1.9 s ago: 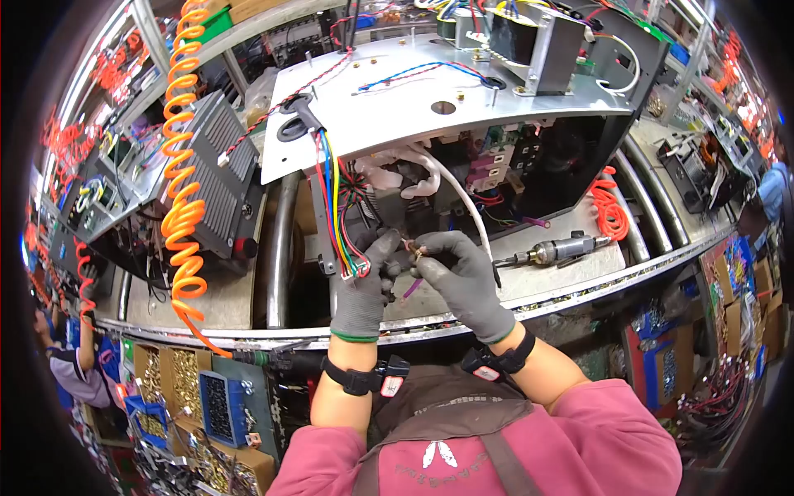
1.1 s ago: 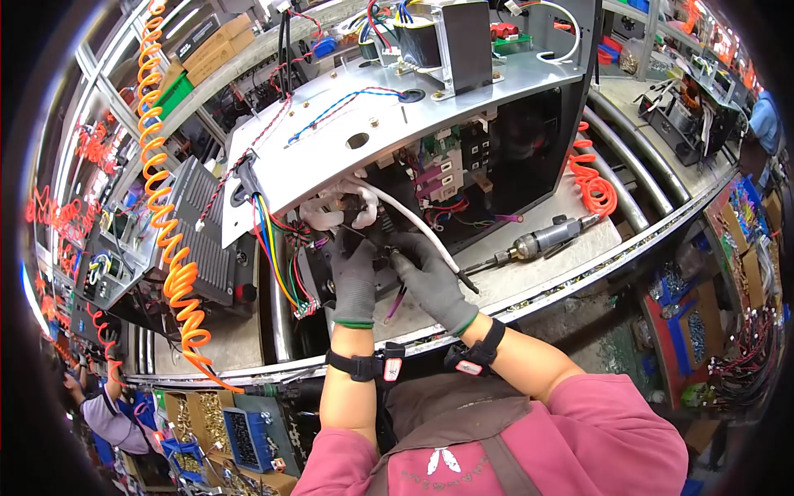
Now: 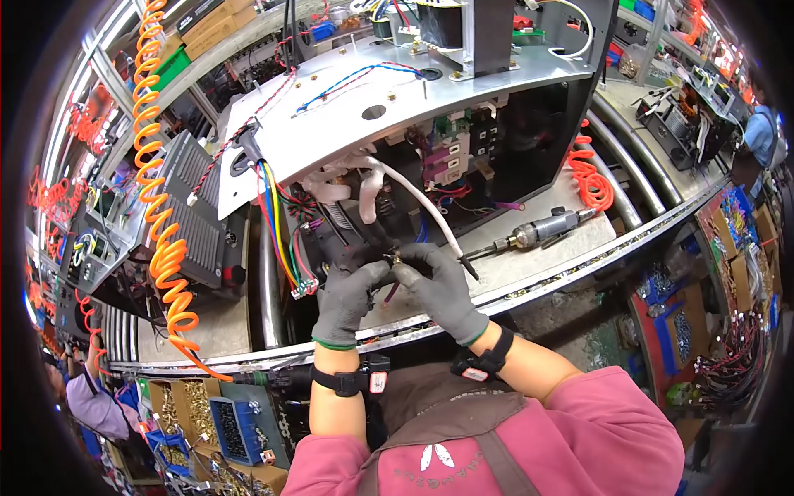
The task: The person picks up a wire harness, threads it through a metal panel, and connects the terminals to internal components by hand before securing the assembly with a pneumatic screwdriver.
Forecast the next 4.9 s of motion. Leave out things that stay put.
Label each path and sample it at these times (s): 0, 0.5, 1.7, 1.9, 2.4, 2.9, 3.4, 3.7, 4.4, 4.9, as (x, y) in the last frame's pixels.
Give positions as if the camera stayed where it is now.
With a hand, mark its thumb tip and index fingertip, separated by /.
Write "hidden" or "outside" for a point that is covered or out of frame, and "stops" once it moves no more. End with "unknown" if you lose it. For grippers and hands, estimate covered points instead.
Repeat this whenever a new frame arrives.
black cable with white sleeve: (368, 198) (367, 199) (370, 198) (370, 198) (371, 198) (369, 196) (370, 196) (367, 194) (361, 193) (355, 189)
second black cable with white sleeve: (326, 191) (326, 191) (326, 191) (326, 191) (326, 191) (326, 191) (326, 191) (318, 182) (309, 183) (304, 204)
brass bolt: (396, 259) (386, 254) (398, 255) (396, 256) (399, 252) (387, 260) (393, 252) (392, 240) hidden hidden
left hand: (381, 264)/(386, 247) (385, 261)/(380, 248) (392, 264)/(388, 255) (388, 264)/(384, 249) (399, 259)/(400, 246) (380, 264)/(385, 253) (357, 216)/(351, 197) (369, 198)/(365, 182) (347, 195)/(342, 177) (364, 214)/(354, 188)
right hand: (399, 269)/(401, 251) (447, 268)/(444, 254) (409, 253)/(404, 248) (427, 268)/(422, 269) (509, 341)/(498, 312) (394, 266)/(391, 250) (396, 260)/(395, 240) (390, 248)/(390, 229) (378, 223)/(375, 214) (382, 213)/(376, 195)

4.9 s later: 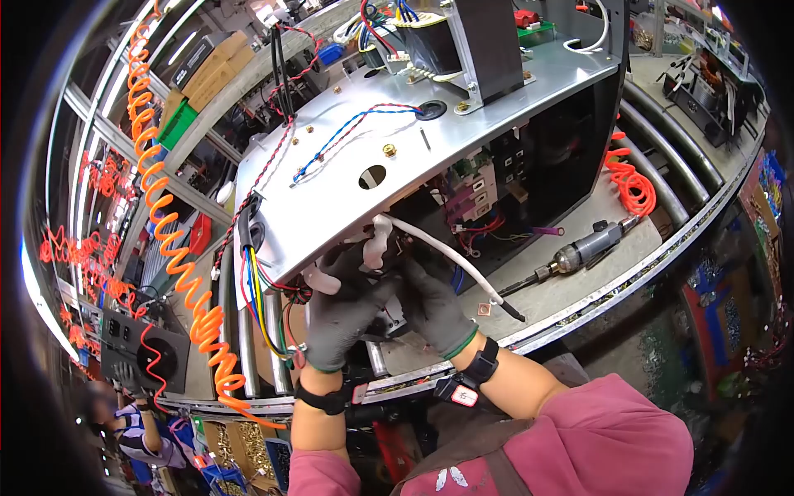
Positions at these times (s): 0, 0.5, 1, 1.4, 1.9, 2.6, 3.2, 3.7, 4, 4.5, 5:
black cable with white sleeve: (375, 248) (368, 246) (366, 242) (368, 233) (370, 231) (376, 227) (373, 234) stops
second black cable with white sleeve: (320, 280) (327, 285) (334, 288) (341, 268) (342, 269) (349, 263) (333, 268) (332, 274) (328, 270) (336, 274) (344, 277)
square copper washer: (484, 310) (484, 310) (484, 310) (484, 310) (484, 310) (483, 310) (406, 267) (396, 269) hidden hidden hidden
left hand: (388, 276)/(373, 247) (391, 265)/(384, 249) (388, 256)/(382, 231) (382, 245)/(383, 225) (393, 245)/(387, 226) (398, 250)/(369, 221) (394, 265)/(379, 238) (388, 275)/(389, 259) (379, 271)/(375, 263) (376, 245)/(378, 226) (378, 249)/(377, 228)
right hand: (410, 264)/(402, 243) (408, 262)/(401, 239) (404, 252)/(397, 240) (396, 248)/(391, 239) (400, 249)/(387, 238) (490, 314)/(490, 307) (414, 272)/(405, 267) (409, 265)/(395, 263) (412, 275)/(404, 261) (402, 265)/(393, 257) (404, 247)/(397, 244)

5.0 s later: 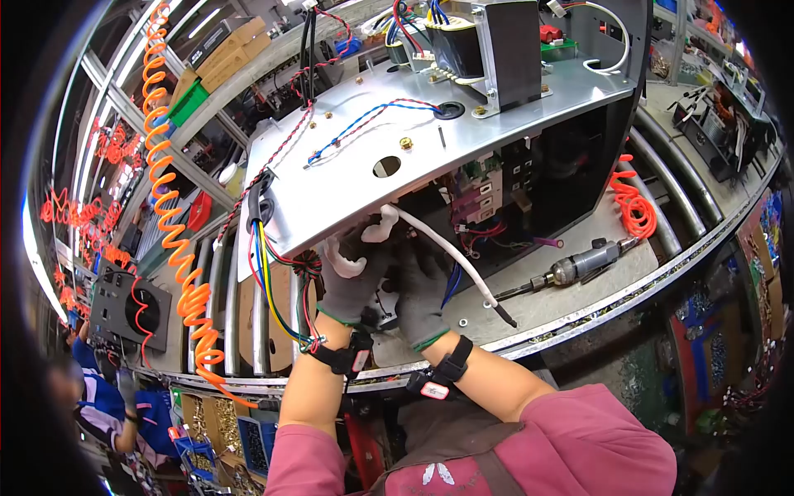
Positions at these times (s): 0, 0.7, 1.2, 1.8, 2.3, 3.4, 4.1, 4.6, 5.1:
left hand: (380, 242)/(381, 221) (386, 248)/(378, 226) (385, 243)/(373, 223) (382, 244)/(380, 216) (384, 247)/(384, 215) (386, 252)/(385, 212) (394, 259)/(391, 216) (389, 250)/(382, 228) (388, 249)/(385, 223)

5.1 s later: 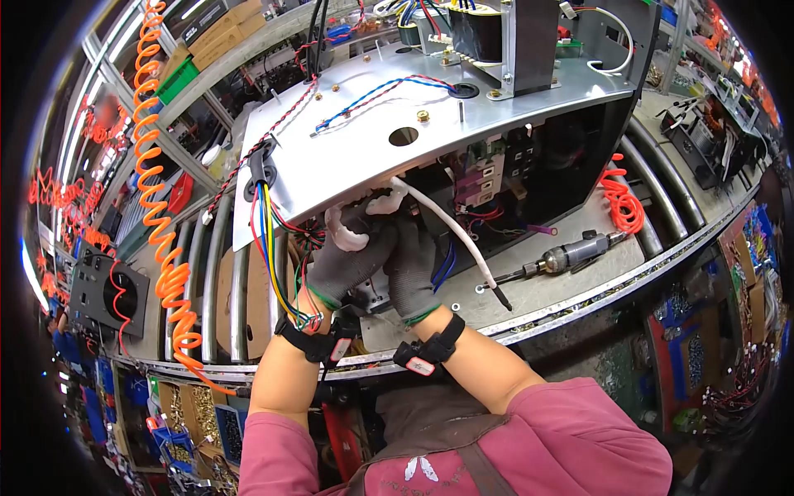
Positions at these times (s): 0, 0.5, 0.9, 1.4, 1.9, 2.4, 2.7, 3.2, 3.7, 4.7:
second black cable with white sleeve: (346, 238) (348, 238) (350, 230) (344, 236) (334, 228) (332, 214) (330, 211) (340, 234) (334, 245) (335, 240)
left hand: (387, 228)/(385, 202) (385, 235)/(390, 194) (386, 234)/(391, 191) (390, 238)/(389, 204) (380, 268)/(383, 266) (372, 263)/(370, 252) (352, 232)/(357, 210) (378, 216)/(370, 200) (373, 220)/(378, 199) (369, 221)/(367, 200)

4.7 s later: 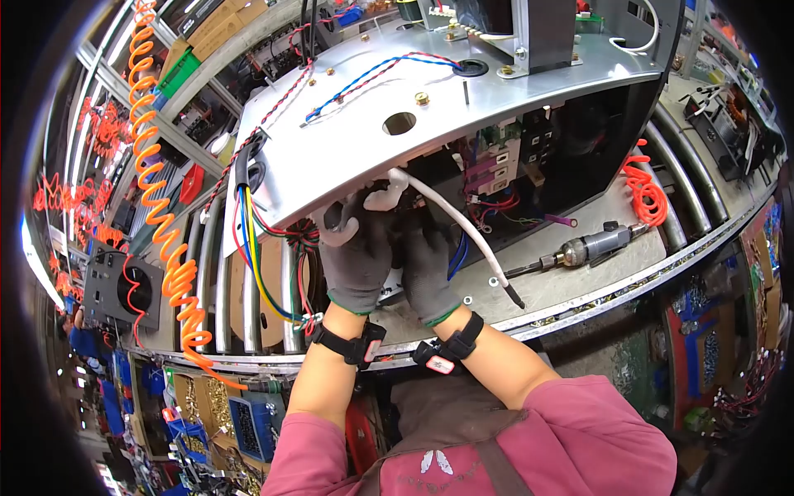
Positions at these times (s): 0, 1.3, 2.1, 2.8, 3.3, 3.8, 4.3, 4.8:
second black cable with white sleeve: (337, 234) (339, 210) (338, 208) (347, 221) (344, 218) (347, 225) stops
left hand: (373, 212)/(370, 190) (376, 205)/(388, 185) (359, 192)/(372, 177) (367, 219)/(366, 191) (365, 225)/(373, 200) (365, 220)/(366, 197) (357, 219)/(367, 201) (377, 221)/(385, 198)

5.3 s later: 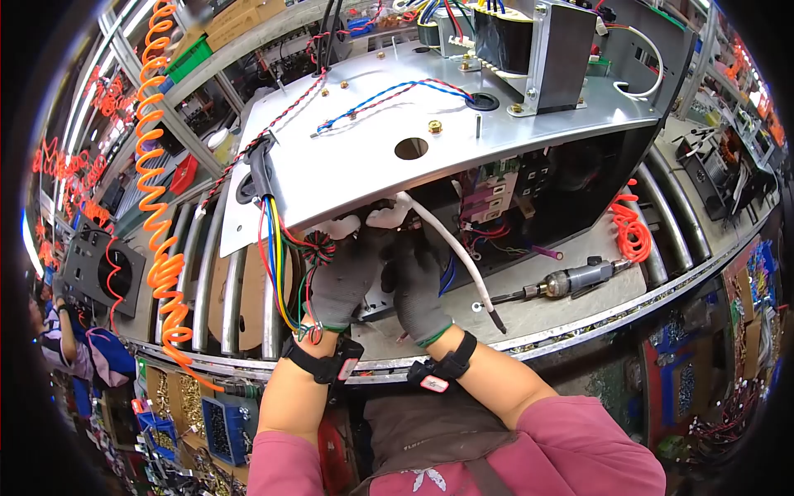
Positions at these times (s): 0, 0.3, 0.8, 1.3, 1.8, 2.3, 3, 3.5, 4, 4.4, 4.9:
second black cable with white sleeve: (340, 227) (338, 224) (334, 230) (338, 238) (327, 225) (332, 222) (335, 216) (348, 204) stops
left hand: (373, 238)/(379, 206) (373, 239)/(369, 206) (368, 239)/(375, 208) (360, 239)/(372, 209) (353, 236)/(365, 215) (361, 229)/(379, 223) (366, 226)/(363, 212) (357, 212)/(365, 219) (385, 225)/(385, 209) (388, 221)/(389, 203) (380, 226)/(377, 210)
right hand: (406, 232)/(387, 255) (405, 233)/(388, 249) (404, 234)/(389, 241) (400, 238)/(387, 245) (405, 232)/(389, 241) (402, 232)/(385, 242) (406, 233)/(387, 244) (404, 232)/(385, 243) (408, 233)/(391, 242) (409, 247)/(396, 246) (483, 308)/(484, 299)

